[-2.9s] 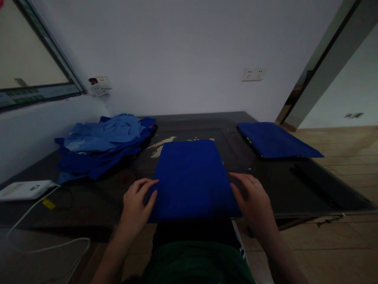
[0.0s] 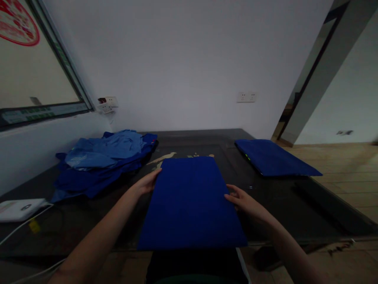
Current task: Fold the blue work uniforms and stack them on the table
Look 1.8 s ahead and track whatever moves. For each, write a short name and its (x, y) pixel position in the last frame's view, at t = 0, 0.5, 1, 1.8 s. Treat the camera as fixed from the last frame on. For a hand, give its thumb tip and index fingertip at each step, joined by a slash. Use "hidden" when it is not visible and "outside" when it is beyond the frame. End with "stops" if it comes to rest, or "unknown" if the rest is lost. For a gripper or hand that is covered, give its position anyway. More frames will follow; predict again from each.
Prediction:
folded dark blue uniform: (191, 197) (194, 199) (228, 175) (277, 159)
left hand: (163, 171)/(167, 174) (171, 168)/(172, 169) (207, 139)/(204, 134) (251, 147)/(244, 140)
right hand: (224, 195)/(222, 186) (223, 195)/(222, 180) (262, 176)/(256, 169) (304, 159)/(304, 157)

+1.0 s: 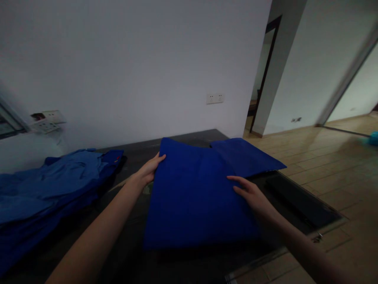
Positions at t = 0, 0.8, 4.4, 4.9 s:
folded dark blue uniform: (198, 193) (248, 158) (241, 162) (241, 162)
light blue work shirt: (47, 183) (47, 183) hidden (61, 153)
left hand: (171, 153)/(170, 146) (224, 149)/(216, 142) unknown
right hand: (232, 186)/(227, 177) (270, 153)/(270, 151) (181, 223)/(173, 215) (181, 224)/(173, 216)

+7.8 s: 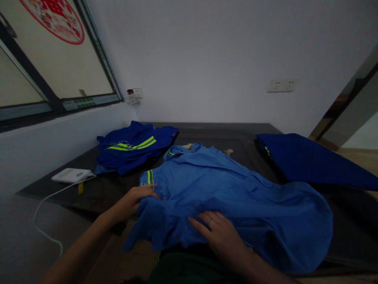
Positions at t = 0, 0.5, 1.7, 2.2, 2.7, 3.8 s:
light blue work shirt: (221, 199) (223, 192) (226, 198) (237, 196) (242, 193) (234, 195)
left hand: (153, 201)/(159, 203) (184, 165)/(185, 165) (176, 151)/(174, 158) (178, 156)/(182, 147) (181, 141)/(183, 143) (172, 153)/(178, 153)
right hand: (200, 233)/(188, 223) (232, 172)/(230, 171) (177, 176)/(173, 148) (229, 157)/(223, 157) (251, 138)/(246, 139) (265, 98)/(264, 100)

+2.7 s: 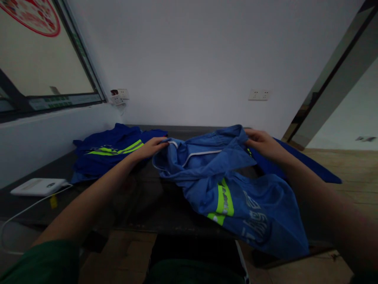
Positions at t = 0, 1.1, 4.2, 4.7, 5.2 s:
light blue work shirt: (230, 192) (224, 193) hidden (196, 211) (200, 217)
left hand: (172, 144)/(173, 146) (165, 157)/(170, 156) unknown
right hand: (237, 141)/(232, 142) (247, 107)/(246, 108) unknown

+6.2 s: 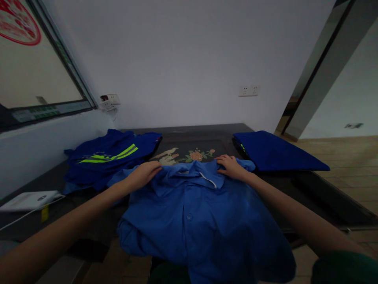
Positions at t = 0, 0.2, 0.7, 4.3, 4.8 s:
light blue work shirt: (196, 217) (196, 217) (196, 217) hidden (172, 161)
left hand: (162, 168)/(161, 173) (160, 159)/(162, 162) (160, 174)/(162, 173) unknown
right hand: (219, 171)/(214, 166) (217, 170)/(209, 166) (219, 162)/(215, 163) unknown

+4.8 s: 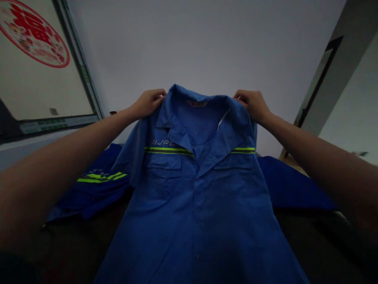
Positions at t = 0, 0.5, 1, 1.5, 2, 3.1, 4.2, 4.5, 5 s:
light blue work shirt: (196, 201) (199, 189) (196, 195) stops
left hand: (167, 97)/(166, 101) (174, 121)/(174, 127) (178, 149)/(178, 152) (183, 147)/(185, 145) (179, 147)/(183, 146) (182, 149)/(188, 150) (183, 143)/(182, 148) stops
right hand: (232, 99)/(232, 103) (215, 121)/(216, 124) (209, 148)/(209, 149) (211, 147)/(211, 144) (207, 149)/(206, 146) (199, 152)/(196, 151) (201, 144)/(201, 145) (199, 147)/(200, 143) (202, 146)/(202, 144)

